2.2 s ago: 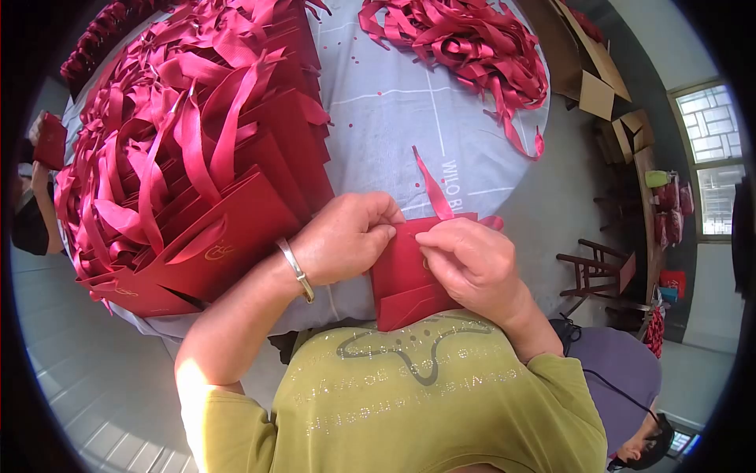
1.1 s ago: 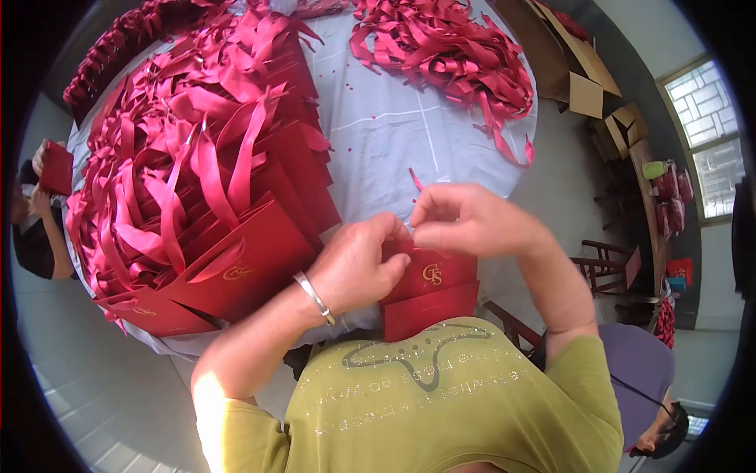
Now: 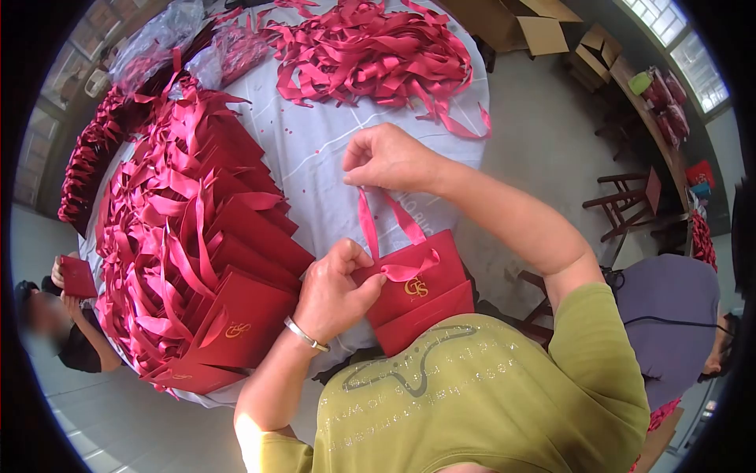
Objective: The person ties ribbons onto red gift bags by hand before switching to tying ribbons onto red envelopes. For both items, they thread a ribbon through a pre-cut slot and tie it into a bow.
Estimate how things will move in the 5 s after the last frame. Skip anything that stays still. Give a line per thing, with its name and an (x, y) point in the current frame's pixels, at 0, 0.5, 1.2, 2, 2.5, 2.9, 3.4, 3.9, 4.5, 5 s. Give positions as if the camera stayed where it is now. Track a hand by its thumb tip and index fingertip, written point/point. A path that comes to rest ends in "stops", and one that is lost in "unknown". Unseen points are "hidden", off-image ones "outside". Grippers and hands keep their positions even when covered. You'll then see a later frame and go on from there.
red paper gift bag with gold logo: (416, 291) (415, 291) (415, 293) (406, 303) (411, 303) (411, 311) (415, 301) (412, 299) (418, 297) (425, 292)
pink satin ribbon: (404, 270) (407, 266) (406, 269) (408, 227) (413, 225) (410, 227) (410, 238) stops
left hand: (380, 279)/(358, 267) (377, 277)/(366, 262) (380, 279)/(369, 261) (378, 280)/(366, 262) (385, 279)/(372, 265) (379, 279)/(370, 266) (383, 282)/(371, 265) (382, 282)/(371, 264) (399, 292)/(395, 261) (392, 272)/(390, 257)
right hand: (349, 182)/(353, 174) (374, 184)/(377, 174) (376, 182)/(363, 179) (375, 202)/(389, 196) (382, 195)/(397, 192) (377, 197)/(401, 201) (388, 203)/(401, 202) (382, 191)/(376, 182) (373, 187)/(380, 189) (376, 187)/(381, 189)

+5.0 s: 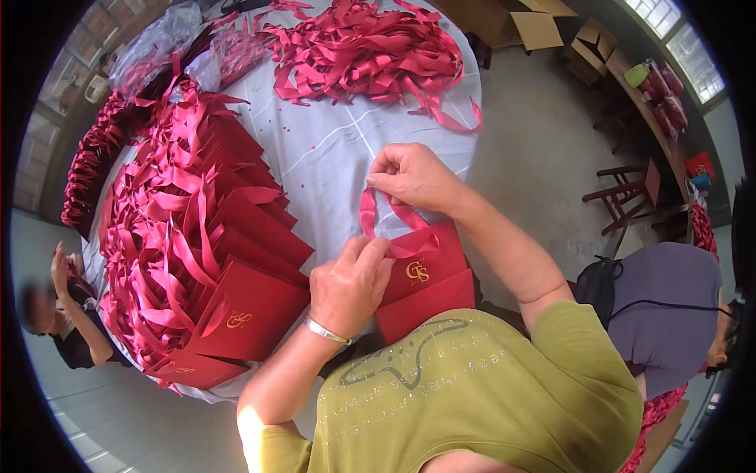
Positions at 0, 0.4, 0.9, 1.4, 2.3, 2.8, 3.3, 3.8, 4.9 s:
red paper gift bag with gold logo: (421, 279) (420, 279) (419, 281) (422, 281) (440, 250) (422, 300) (430, 283) (438, 280) (410, 284)
pink satin ribbon: (408, 227) (408, 225) (404, 239) (397, 238) (409, 194) (382, 251) (392, 222) (410, 212) hidden
left hand: (387, 261)/(385, 245) (380, 260)/(380, 255) (378, 261)/(373, 247) (382, 264)/(376, 248) (368, 245)/(335, 221) (382, 257)/(401, 249) (379, 199)/(391, 200) (377, 167)/(396, 172) (389, 209)/(338, 162)
right hand: (371, 179)/(376, 181) (369, 175)/(376, 177) (365, 156)/(371, 158) (348, 162)/(356, 161) (476, 239)/(459, 231) (456, 279)/(442, 268) (458, 268)/(442, 259) (470, 270)/(456, 261) (436, 273)/(421, 264)

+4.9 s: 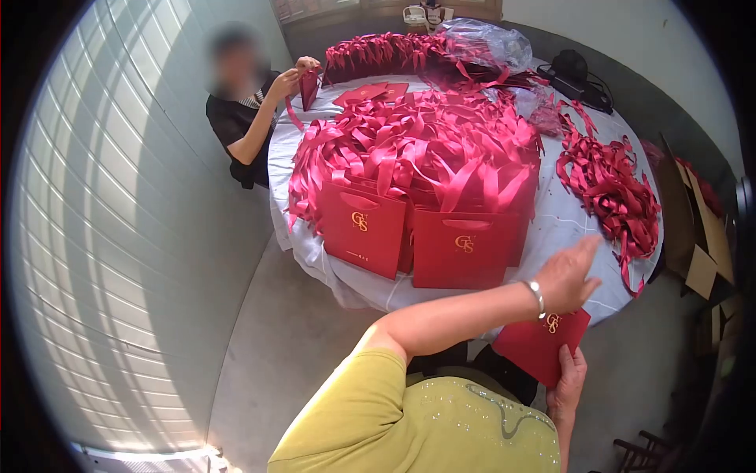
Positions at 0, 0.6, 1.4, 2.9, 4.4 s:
red paper gift bag with gold logo: (543, 341) (557, 318) (551, 326) (589, 262) (576, 253)
pink satin ribbon: hidden (569, 283) (571, 292) (570, 226) (566, 223)
left hand: (591, 280)/(595, 234) (542, 347)/(561, 334) (524, 359)/(547, 339) (542, 284)/(547, 268) (578, 291)/(574, 311)
right hand: (565, 346)/(559, 335) (570, 339)/(557, 337) (576, 299)/(579, 307) (569, 295)/(571, 273) (584, 290)/(586, 272)

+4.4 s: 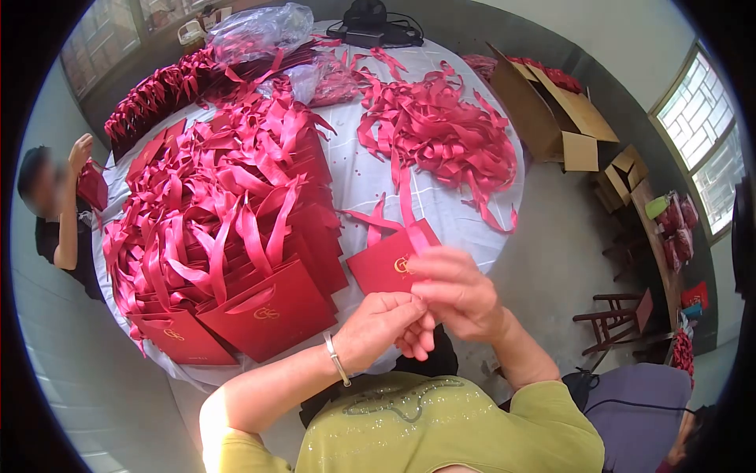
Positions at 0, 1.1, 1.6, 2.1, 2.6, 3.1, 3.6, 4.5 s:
red paper gift bag with gold logo: (397, 265) (413, 280) (414, 277) (425, 288) (427, 275) (423, 280) (422, 285) (423, 287)
pink satin ribbon: (373, 221) (373, 221) (373, 221) (400, 220) (404, 220) (401, 222) stops
pink satin ribbon: (409, 215) (395, 169) (426, 208) (427, 256) (438, 250) (433, 253) (428, 256) (448, 283)
left hand: (422, 302)/(429, 324) (422, 295)/(416, 263) (421, 294)/(412, 249) (407, 260)/(414, 249) (408, 261)/(410, 247) (408, 269)/(409, 260) (411, 265)/(411, 258) (424, 274)/(420, 263)
right hand: (428, 299)/(418, 287) (374, 203)/(387, 200) (405, 214)/(415, 203) (427, 262)/(434, 252) (437, 263)/(440, 251) (437, 264)/(436, 253) (435, 269)/(434, 259) (421, 261)/(413, 259)

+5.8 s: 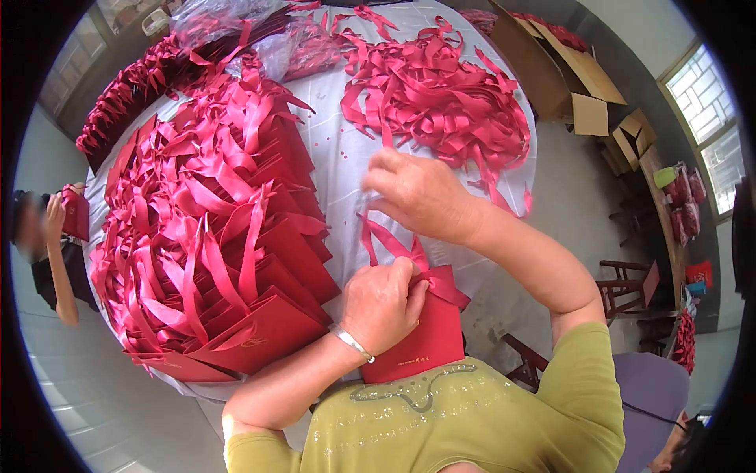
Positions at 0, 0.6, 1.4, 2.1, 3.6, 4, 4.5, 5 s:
pink satin ribbon: (439, 281) (442, 284) (440, 285) (434, 275) (473, 316) (448, 296) (491, 307) (441, 293)
left hand: (421, 283)/(412, 275) (422, 283)/(413, 271) (420, 283)/(412, 272) (424, 282)/(413, 278) (421, 279)/(407, 275) (422, 278)/(410, 274) (423, 279)/(411, 276) (390, 279)/(406, 263)
right hand: (380, 203)/(377, 191) (379, 227)/(388, 208) (414, 218)/(426, 231) (393, 199)/(406, 203) (543, 319)/(550, 291) (453, 316)/(459, 283) (560, 333)/(560, 323) (447, 284)/(443, 274)

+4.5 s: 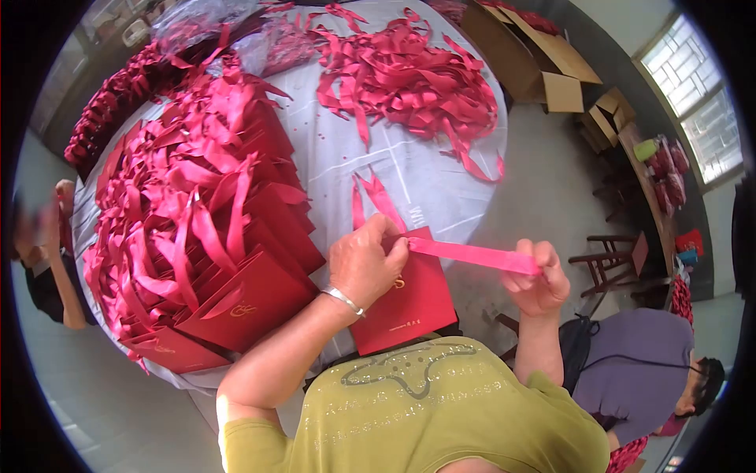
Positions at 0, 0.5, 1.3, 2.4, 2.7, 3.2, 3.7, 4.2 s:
red paper gift bag with gold logo: (400, 291) (405, 294) (422, 284) (413, 295) (413, 294) (422, 298) (428, 295) (432, 298)
pink satin ribbon: (359, 205) (371, 198) (388, 210) (387, 217) (386, 217) (384, 207) (391, 204) (405, 220)
pink satin ribbon: (470, 254) (419, 241) (422, 222) (417, 228) (418, 227) (437, 276) (446, 288) (422, 267)
left hand: (403, 239)/(391, 237) (371, 241)/(385, 224) (379, 256)/(390, 245) (384, 268)/(391, 265) (384, 266)/(392, 262) (389, 267)/(389, 257) (397, 276)/(383, 263) (396, 284)/(385, 268)
right hand: (543, 274)/(541, 263) (423, 233)/(418, 222) (431, 235)/(430, 225) (413, 265)/(412, 259) (409, 266)/(411, 264) (398, 246)/(396, 243) (395, 266)/(384, 256) (394, 186)/(397, 176)

